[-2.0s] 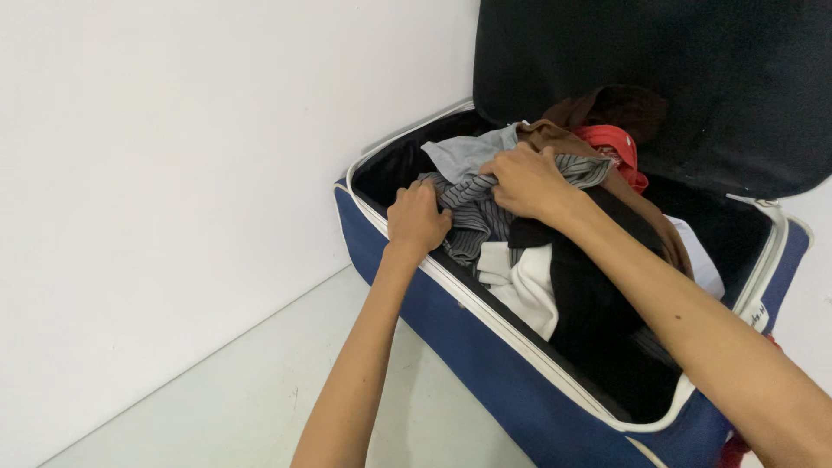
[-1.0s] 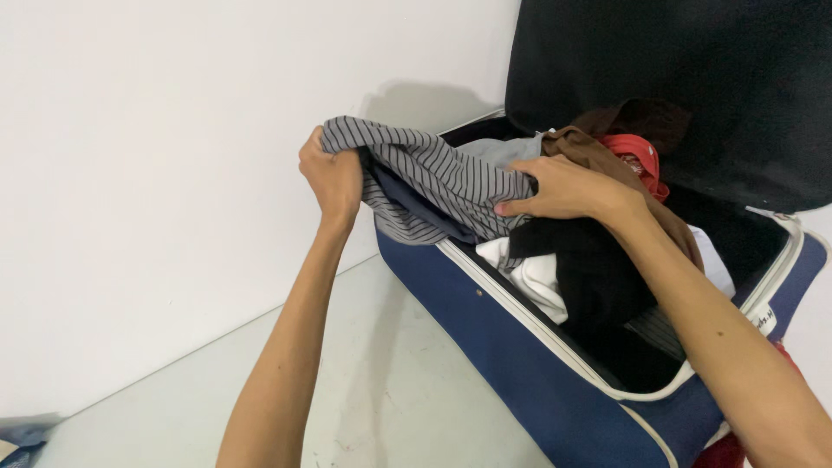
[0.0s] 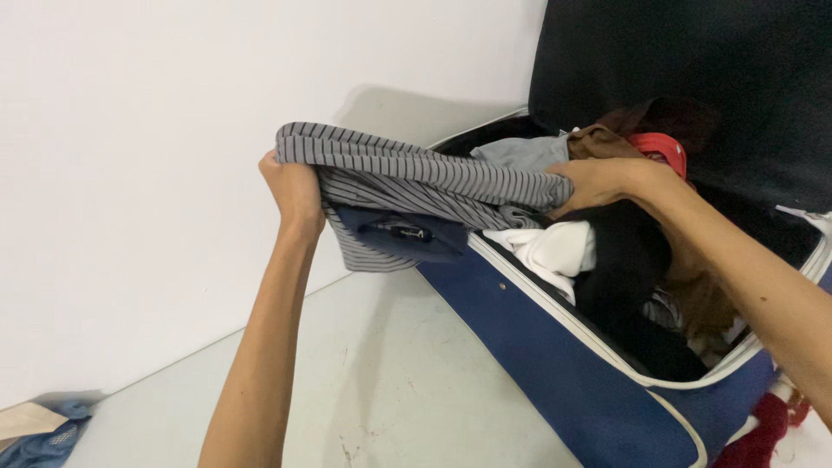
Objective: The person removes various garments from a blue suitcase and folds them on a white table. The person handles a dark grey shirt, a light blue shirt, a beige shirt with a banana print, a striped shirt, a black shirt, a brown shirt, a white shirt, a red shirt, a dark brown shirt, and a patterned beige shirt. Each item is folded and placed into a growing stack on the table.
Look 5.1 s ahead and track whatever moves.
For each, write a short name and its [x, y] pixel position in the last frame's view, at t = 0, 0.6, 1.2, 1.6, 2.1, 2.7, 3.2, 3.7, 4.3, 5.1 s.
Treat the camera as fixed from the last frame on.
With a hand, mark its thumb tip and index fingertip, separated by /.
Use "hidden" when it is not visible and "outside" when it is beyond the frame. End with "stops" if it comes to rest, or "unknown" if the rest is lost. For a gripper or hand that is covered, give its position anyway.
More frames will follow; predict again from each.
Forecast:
grey striped polo shirt: [410, 192] [397, 196] [380, 219] [344, 251] [299, 369] [222, 320] [262, 385] [189, 392] [208, 411] outside
black T-shirt with green and blue print: [624, 273] [624, 273] [571, 253] [562, 238] [381, 227] stops
left hand: [301, 147]/[313, 159] [324, 152]/[345, 162] [362, 173]/[362, 161] [312, 213]/[307, 216] [252, 437]/[243, 393] [106, 411]/[69, 395] outside/[192, 406] outside/[82, 445] outside/[160, 427] outside
right hand: [548, 223]/[529, 199] [452, 112]/[454, 92] [466, 256]/[460, 151] [463, 249]/[448, 149] [325, 302]/[309, 289] [346, 181]/[343, 176] [352, 350]/[330, 275] [324, 301]/[335, 289] [333, 366]/[332, 318] [338, 388]/[314, 341]

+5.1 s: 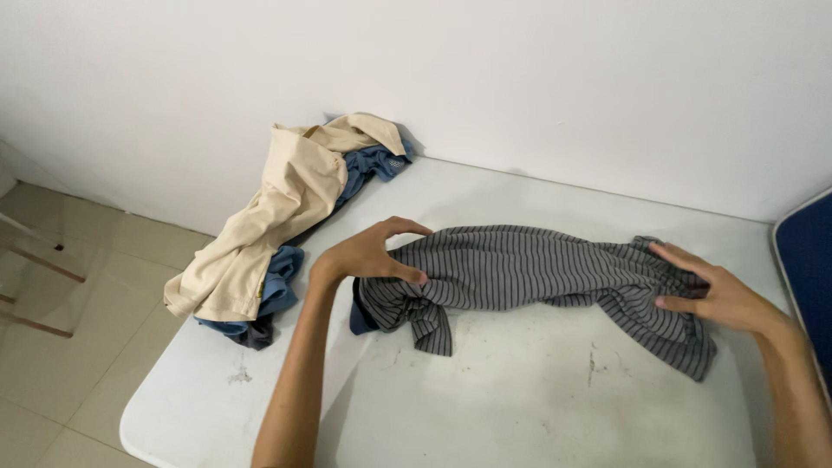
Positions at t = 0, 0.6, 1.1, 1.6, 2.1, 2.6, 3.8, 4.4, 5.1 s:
grey striped polo shirt: [526, 270] [404, 208] [276, 183] [276, 173] [283, 175] [280, 173] [485, 146] stops
left hand: [419, 289]/[423, 238] [310, 224]/[311, 182] [289, 254]/[267, 225] [331, 229]/[293, 171] [312, 227]/[266, 168] [323, 223]/[253, 164] [801, 383]/[808, 358] outside outside
right hand: [648, 305]/[648, 250] [505, 200]/[501, 182] [365, 139]/[339, 115] [313, 172]/[321, 135] [375, 186]/[326, 136] [362, 185]/[329, 137] outside outside outside

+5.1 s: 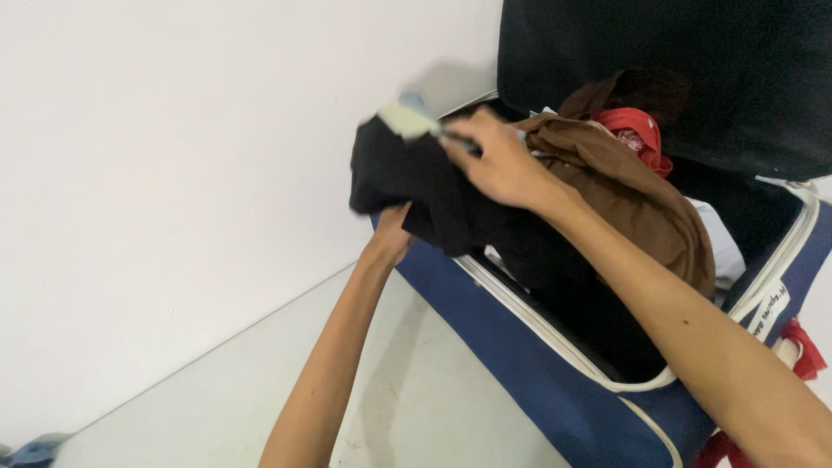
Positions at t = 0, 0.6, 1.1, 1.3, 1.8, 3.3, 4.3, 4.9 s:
black T-shirt with green and blue print: [442, 195] [392, 228] [263, 266] [255, 329] [216, 455] outside outside outside
left hand: [427, 189]/[411, 170] [333, 209]/[327, 204] [106, 345]/[107, 348] [28, 456]/[19, 460] outside outside outside outside
right hand: [447, 149]/[444, 132] [428, 184]/[436, 171] [239, 183]/[241, 149] [203, 290]/[196, 270] [244, 421]/[237, 371] outside outside outside

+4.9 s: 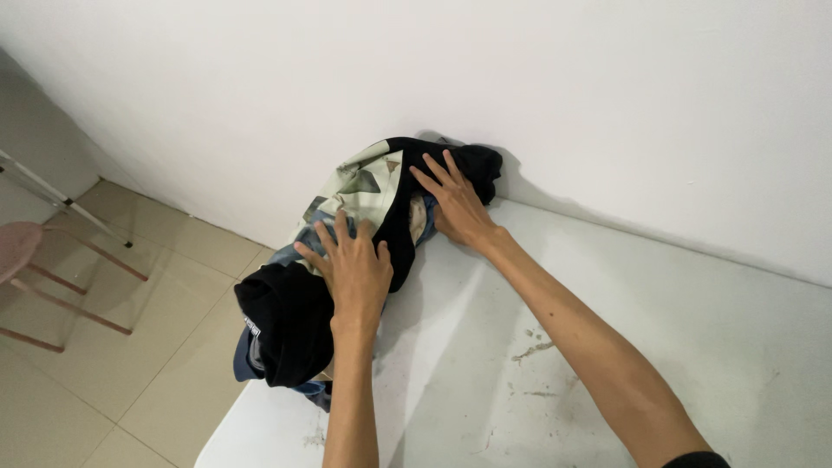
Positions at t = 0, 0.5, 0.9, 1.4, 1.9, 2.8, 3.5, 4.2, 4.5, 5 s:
black T-shirt with green and blue print: [364, 227] [394, 249] stops
left hand: [383, 243]/[367, 225] [494, 267]/[487, 245] [559, 304]/[542, 271] [699, 397]/[689, 353] outside outside outside outside outside outside
right hand: [443, 210]/[415, 170] [530, 260]/[522, 238] [662, 315]/[656, 289] [782, 397]/[774, 365] outside outside outside unknown

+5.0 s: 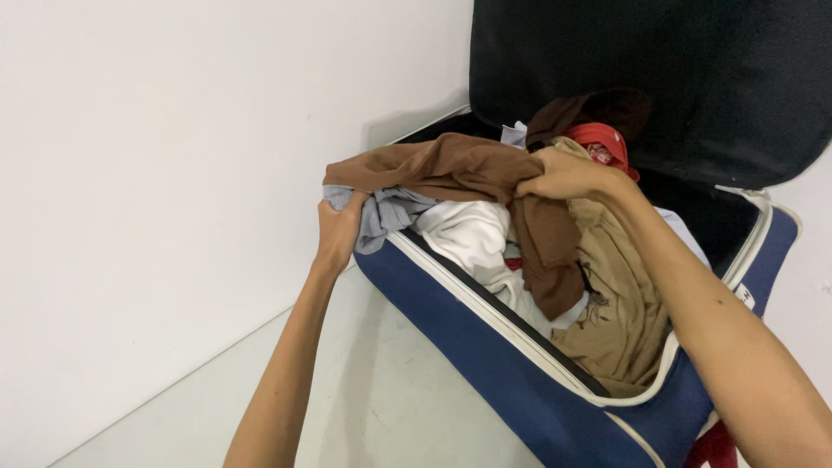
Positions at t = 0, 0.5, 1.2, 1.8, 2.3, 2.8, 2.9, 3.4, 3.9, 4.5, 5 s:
brown shirt with grey sleeves: [481, 179] [481, 161] [192, 399] [143, 441] outside hidden hidden outside outside outside outside
left hand: [366, 187]/[370, 193] [362, 201]/[368, 202] outside outside outside unknown
right hand: [518, 194]/[517, 182] [545, 107]/[517, 121] [192, 312]/[204, 309] [127, 330]/[104, 330] outside unknown

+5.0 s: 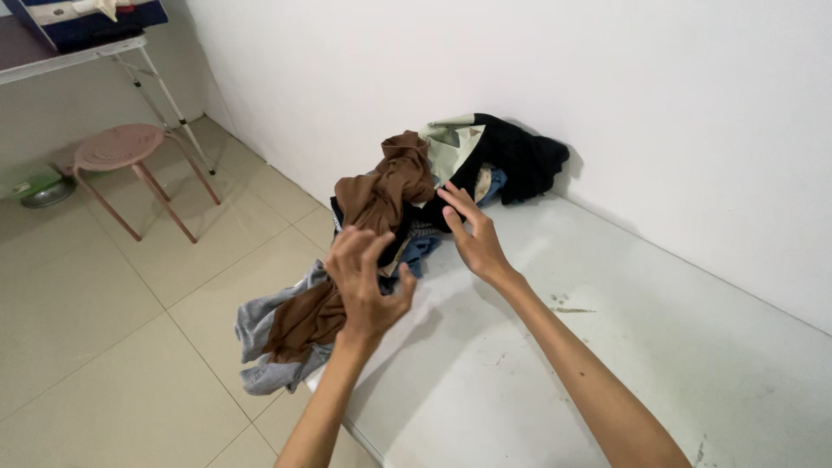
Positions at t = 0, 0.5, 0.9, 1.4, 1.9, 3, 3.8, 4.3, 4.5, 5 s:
left hand: [403, 266]/[389, 239] [573, 310]/[569, 282] outside outside outside outside outside outside outside outside
right hand: [443, 211]/[438, 191] [666, 331]/[658, 320] outside unknown

